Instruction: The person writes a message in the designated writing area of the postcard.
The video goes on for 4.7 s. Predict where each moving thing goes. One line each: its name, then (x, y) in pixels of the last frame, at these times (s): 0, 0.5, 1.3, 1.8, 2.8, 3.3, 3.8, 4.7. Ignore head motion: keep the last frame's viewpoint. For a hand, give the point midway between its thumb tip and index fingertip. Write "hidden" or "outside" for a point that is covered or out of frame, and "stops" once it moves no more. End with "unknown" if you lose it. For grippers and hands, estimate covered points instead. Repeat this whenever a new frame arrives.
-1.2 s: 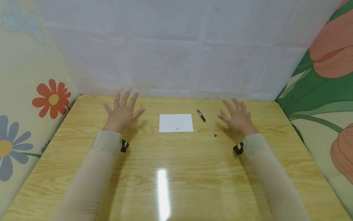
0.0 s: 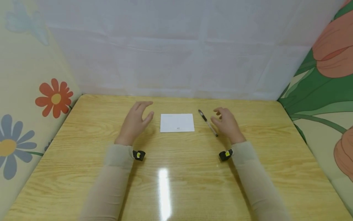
clear pen with black grip: (208, 123) (208, 123) (208, 123) (208, 123) (208, 122) (207, 122) (202, 121) (193, 124)
pen cap with black clip: (201, 113) (201, 113) (201, 113) (201, 113) (199, 114) (197, 115) (192, 114) (181, 121)
left hand: (143, 107) (145, 112) (148, 116) (150, 118) (152, 120) (152, 120) (153, 121) (156, 122)
right hand: (200, 114) (197, 117) (197, 120) (196, 121) (196, 122) (195, 121) (191, 121) (183, 124)

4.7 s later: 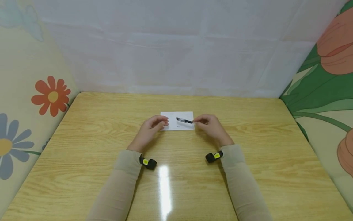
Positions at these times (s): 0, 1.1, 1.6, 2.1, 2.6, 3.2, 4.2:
clear pen with black grip: (193, 122) (186, 126) (185, 126) (183, 127) (182, 123) (184, 121) (188, 123)
pen cap with black clip: (181, 120) (173, 124) (172, 125) (171, 125) (168, 122) (169, 120) (173, 124)
right hand: (183, 122) (176, 125) (176, 124) (179, 122) (182, 121) (176, 122) (171, 123)

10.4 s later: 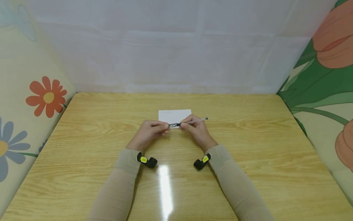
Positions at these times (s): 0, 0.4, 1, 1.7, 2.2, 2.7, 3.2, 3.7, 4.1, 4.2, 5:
clear pen with black grip: (188, 123) (195, 119) stops
pen cap with black clip: (171, 125) (158, 119) (155, 116) (147, 112) (140, 110) (134, 109) (131, 109) (133, 111) (135, 113) stops
left hand: (157, 125) (144, 120) (141, 118) (135, 114) (128, 111) (123, 110) (119, 110) (120, 111) (123, 113) (123, 113) (123, 116)
right hand: (171, 122) (176, 119) stops

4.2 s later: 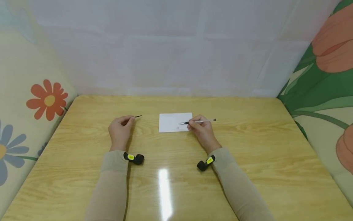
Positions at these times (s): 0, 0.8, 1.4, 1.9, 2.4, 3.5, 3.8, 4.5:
left hand: (124, 116) (123, 119) (122, 119) (122, 118) (124, 117) (143, 120) (147, 123) (149, 126)

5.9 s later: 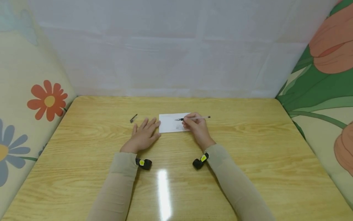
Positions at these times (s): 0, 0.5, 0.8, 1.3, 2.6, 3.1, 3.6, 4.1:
clear pen with black grip: (192, 118) (189, 113) (188, 112) (188, 113) (180, 110) (179, 110) stops
right hand: (173, 118) (169, 112) (169, 112) (169, 113) (160, 109) (159, 110) (158, 111) (157, 112)

